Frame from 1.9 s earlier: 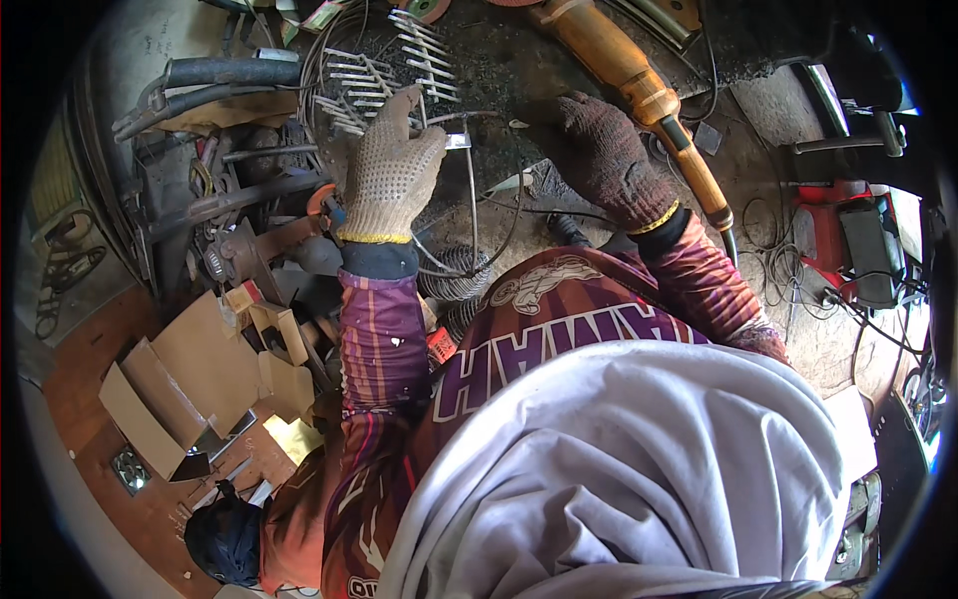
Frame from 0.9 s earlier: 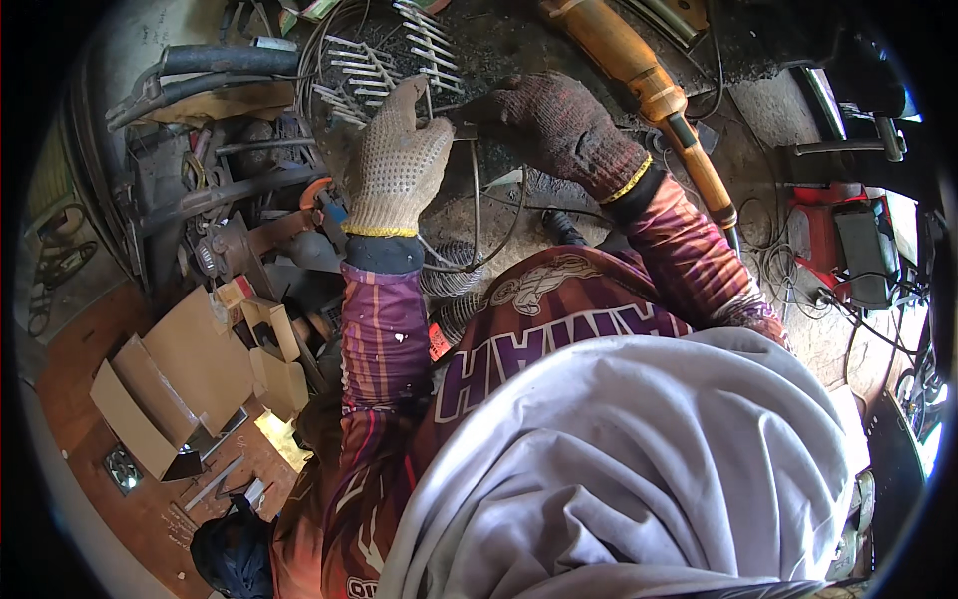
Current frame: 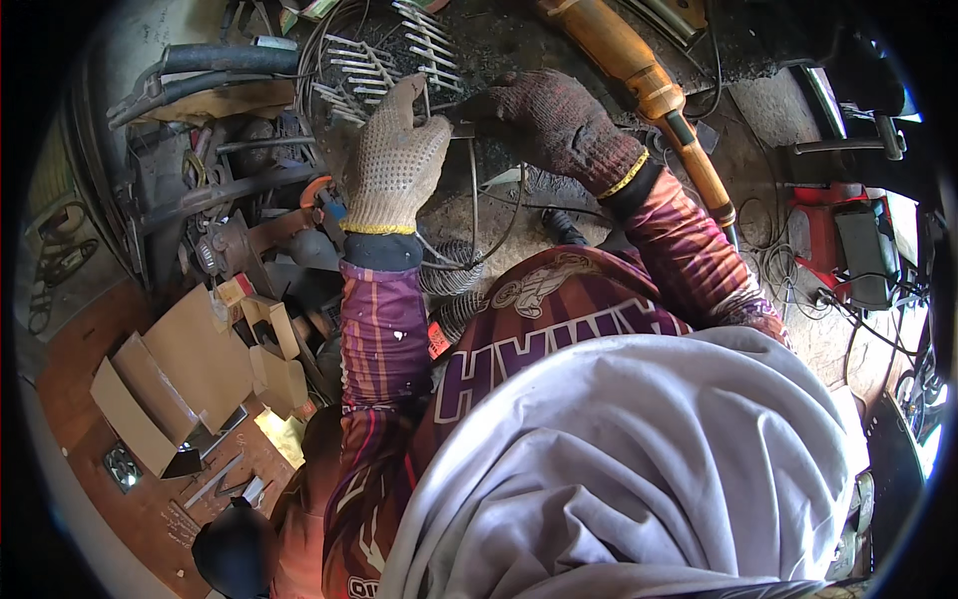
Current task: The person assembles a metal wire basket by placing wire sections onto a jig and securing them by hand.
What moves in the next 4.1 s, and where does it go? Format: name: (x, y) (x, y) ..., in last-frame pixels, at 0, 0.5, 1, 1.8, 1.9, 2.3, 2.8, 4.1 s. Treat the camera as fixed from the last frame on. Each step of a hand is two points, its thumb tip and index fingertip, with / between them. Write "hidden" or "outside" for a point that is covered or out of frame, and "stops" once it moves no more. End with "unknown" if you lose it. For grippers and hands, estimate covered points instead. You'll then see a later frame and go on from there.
left hand: (434, 121)/(411, 78) (436, 129)/(416, 84) (434, 124)/(408, 83) (435, 119)/(414, 79) (436, 119)/(415, 80) (439, 124)/(417, 89) (442, 146)/(430, 104) (440, 137)/(424, 97)
right hand: (489, 124)/(471, 110) (527, 113)/(509, 99) (527, 126)/(514, 110) (504, 146)/(476, 133) (505, 147)/(476, 134) (522, 148)/(491, 132) (535, 151)/(513, 133) (507, 167)/(485, 155)

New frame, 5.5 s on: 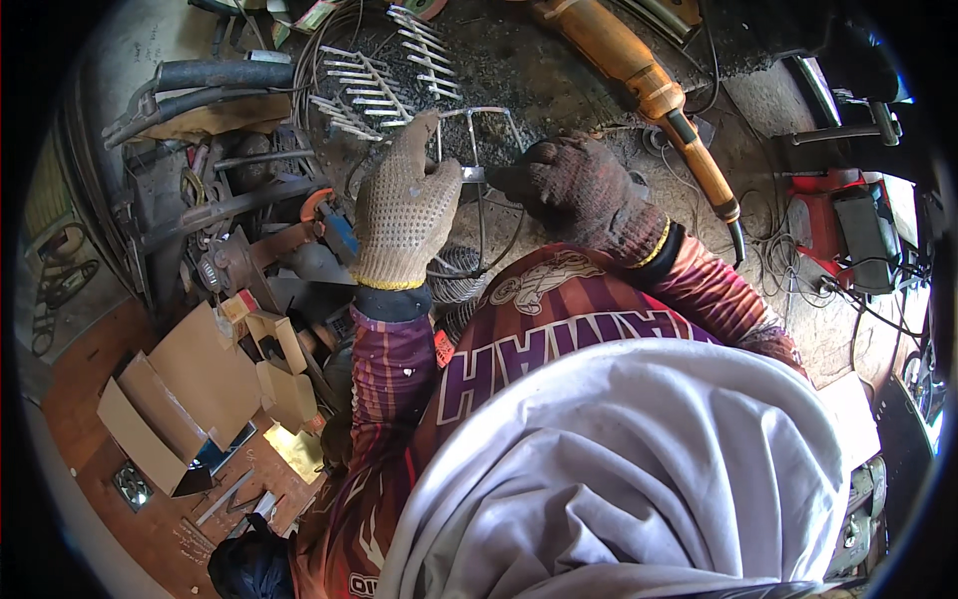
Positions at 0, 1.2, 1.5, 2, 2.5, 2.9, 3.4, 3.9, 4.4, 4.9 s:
small metal bracket with rod: (465, 174) (465, 192) (465, 191) (467, 190) (468, 213) (468, 208) (469, 205) (468, 204) (469, 210) (476, 222)
left hand: (444, 165)/(430, 117) (448, 186)/(430, 136) (449, 184)/(429, 134) (447, 185)/(433, 135) (451, 206)/(437, 152) (452, 203)/(436, 147) (453, 199)/(435, 144) (451, 199)/(435, 144) (452, 206)/(438, 150) (457, 221)/(446, 164)
right hand: (522, 195)/(506, 183) (546, 191)/(526, 182) (539, 213)/(511, 195) (509, 212)/(481, 202) (557, 206)/(534, 187) (543, 226)/(522, 204) (530, 245)/(501, 217) (515, 242)/(488, 224) (541, 243)/(521, 224) (543, 242)/(526, 220)

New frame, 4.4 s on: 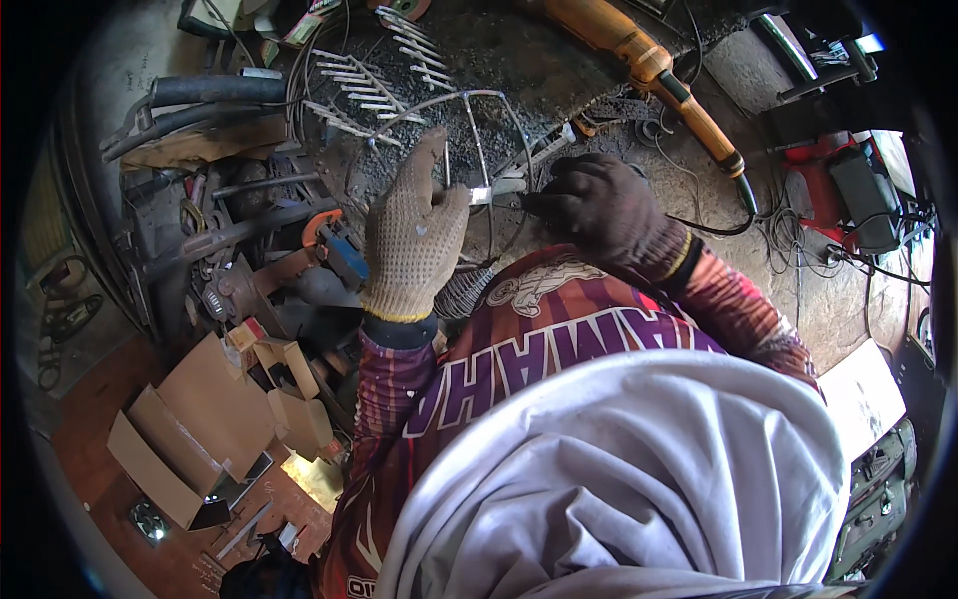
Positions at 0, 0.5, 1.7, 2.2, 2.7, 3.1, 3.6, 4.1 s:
small metal bracket with rod: (473, 195) (481, 207) (481, 206) (481, 220) (475, 219) (480, 219) (479, 218) (480, 234)
left hand: (455, 192)/(436, 139) (462, 208)/(446, 150) (464, 203)/(446, 145) (459, 218)/(445, 162) (458, 219)/(436, 163) (462, 213)/(442, 157) (461, 212)/(442, 158) (460, 235)/(447, 181)
right hand: (550, 223)/(527, 204) (553, 221)/(532, 200) (553, 234)/(528, 216) (571, 225)/(551, 208) (543, 242)/(514, 224) (527, 247)/(500, 233) (517, 237)/(493, 225) (555, 254)/(534, 236)

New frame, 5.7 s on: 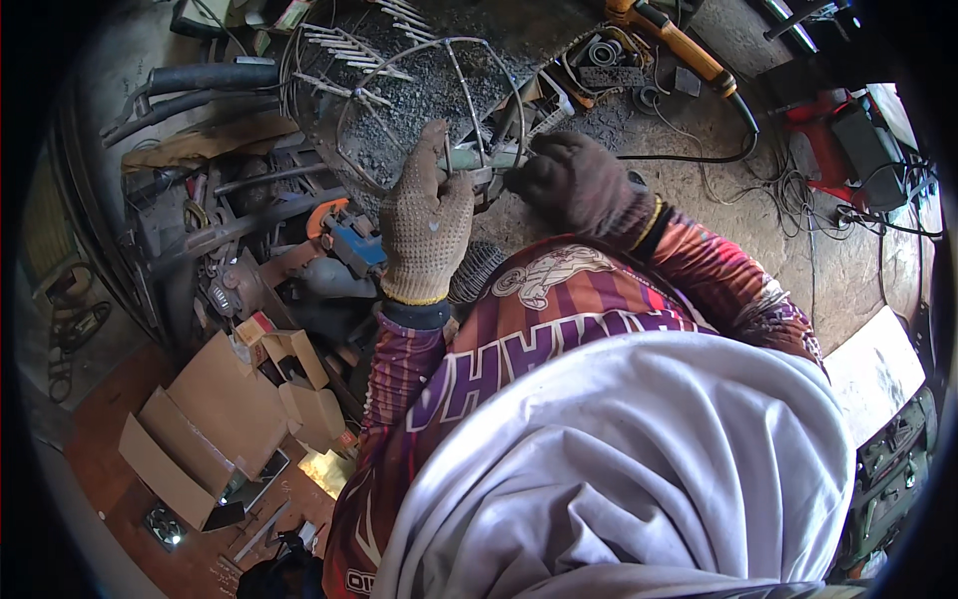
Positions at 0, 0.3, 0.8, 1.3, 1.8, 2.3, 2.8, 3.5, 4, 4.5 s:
small metal bracket with rod: (476, 177) (444, 197) (402, 216) (364, 191) (370, 147) (372, 146) (389, 142) (384, 147) stops
left hand: (453, 170)/(433, 124) (427, 197)/(399, 148) (389, 221)/(362, 185) (351, 199)/(354, 188) (358, 151)/(367, 139) (358, 148)/(368, 141) (377, 150)/(384, 146) (378, 149)/(383, 152) stops
right hand: (526, 197)/(506, 184) (581, 199)/(563, 177) (596, 159)/(584, 143) (576, 139)/(561, 125) (490, 126)/(481, 98) (448, 185)/(436, 162) (377, 188)/(376, 167) (364, 163)/(374, 152) (360, 169)/(369, 159) (368, 184)/(366, 173)

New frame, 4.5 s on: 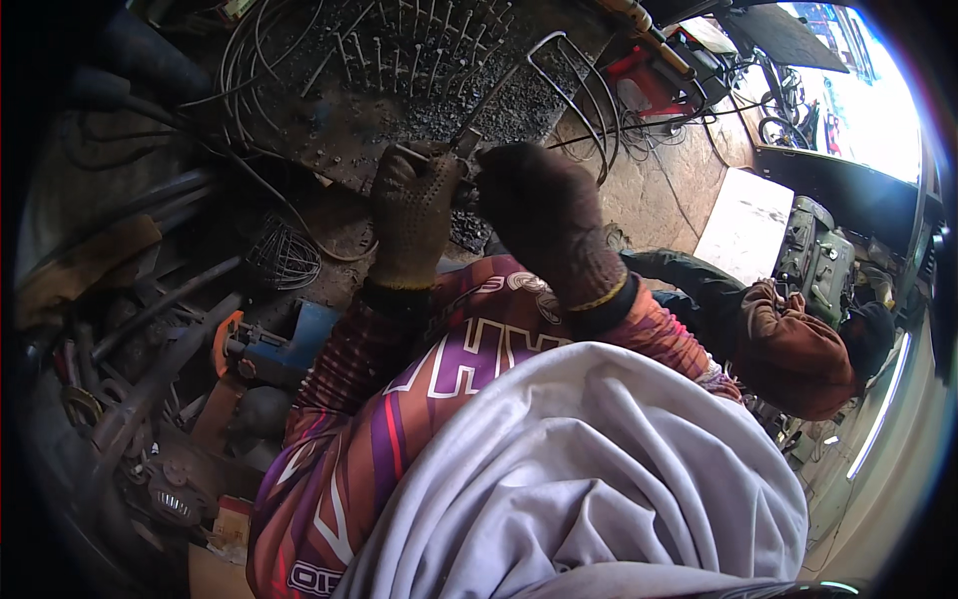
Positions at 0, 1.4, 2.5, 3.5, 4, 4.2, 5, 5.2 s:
small metal bracket with rod: (461, 148) (383, 154) (363, 280) hidden hidden hidden (292, 263) (396, 197)
left hand: (456, 155)/(445, 155) (380, 159)/(367, 148) (374, 285)/(368, 282) (405, 322)/(406, 324) (402, 324)/(404, 325) (394, 315)/(393, 317) (298, 270)/(295, 263) (390, 210)/(383, 190)
right hand: (478, 188)/(473, 173) (556, 238)/(549, 235) (437, 252)/(437, 249) (386, 201)/(390, 187) (419, 240)/(423, 236) (412, 278)/(415, 274) (380, 278)/(363, 264) (502, 236)/(491, 214)

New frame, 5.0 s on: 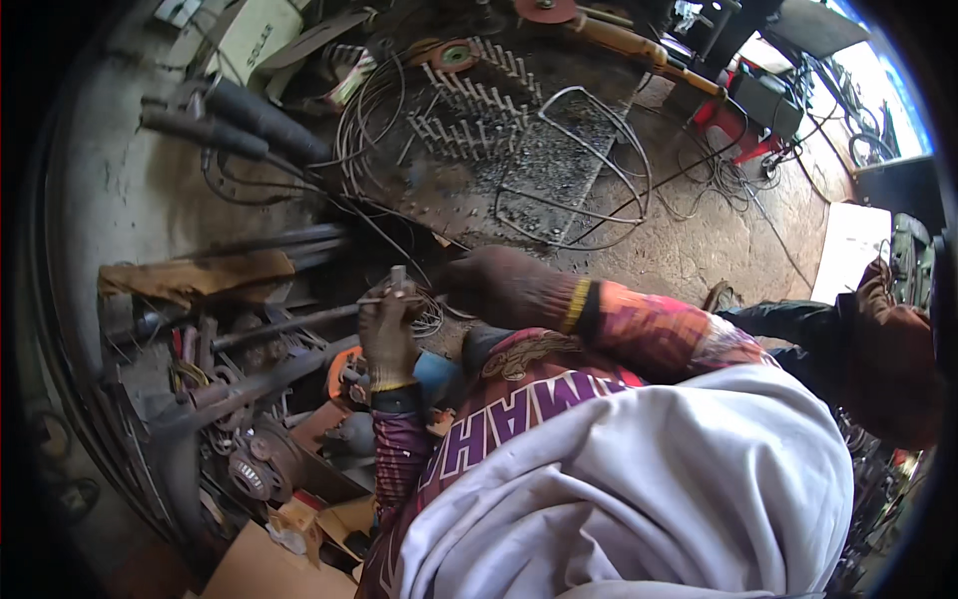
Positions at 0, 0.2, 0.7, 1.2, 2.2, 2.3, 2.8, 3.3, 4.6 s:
small metal bracket with rod: (397, 288) (473, 237) (510, 214) (513, 212) (516, 211) (517, 210) (504, 215) (523, 212) (522, 212)
small pale chalk piece: hidden (554, 254) (585, 270) (588, 270) (549, 223) (543, 215) (560, 221) (577, 228) hidden
left hand: (400, 293)/(399, 288) (467, 246)/(463, 232) (498, 222)/(500, 212) (506, 222)/(510, 212) (509, 217)/(515, 212) (512, 219)/(519, 213) (495, 224)/(501, 210) (513, 222)/(519, 215) (511, 221)/(517, 214)
right hand: (458, 298)/(448, 289) (561, 269)/(552, 251) (583, 282)/(588, 264) (582, 282)/(590, 263) (538, 216)/(541, 200) (541, 225)/(545, 199) (559, 259)/(548, 191) (575, 242)/(583, 200) (535, 232)/(544, 229)

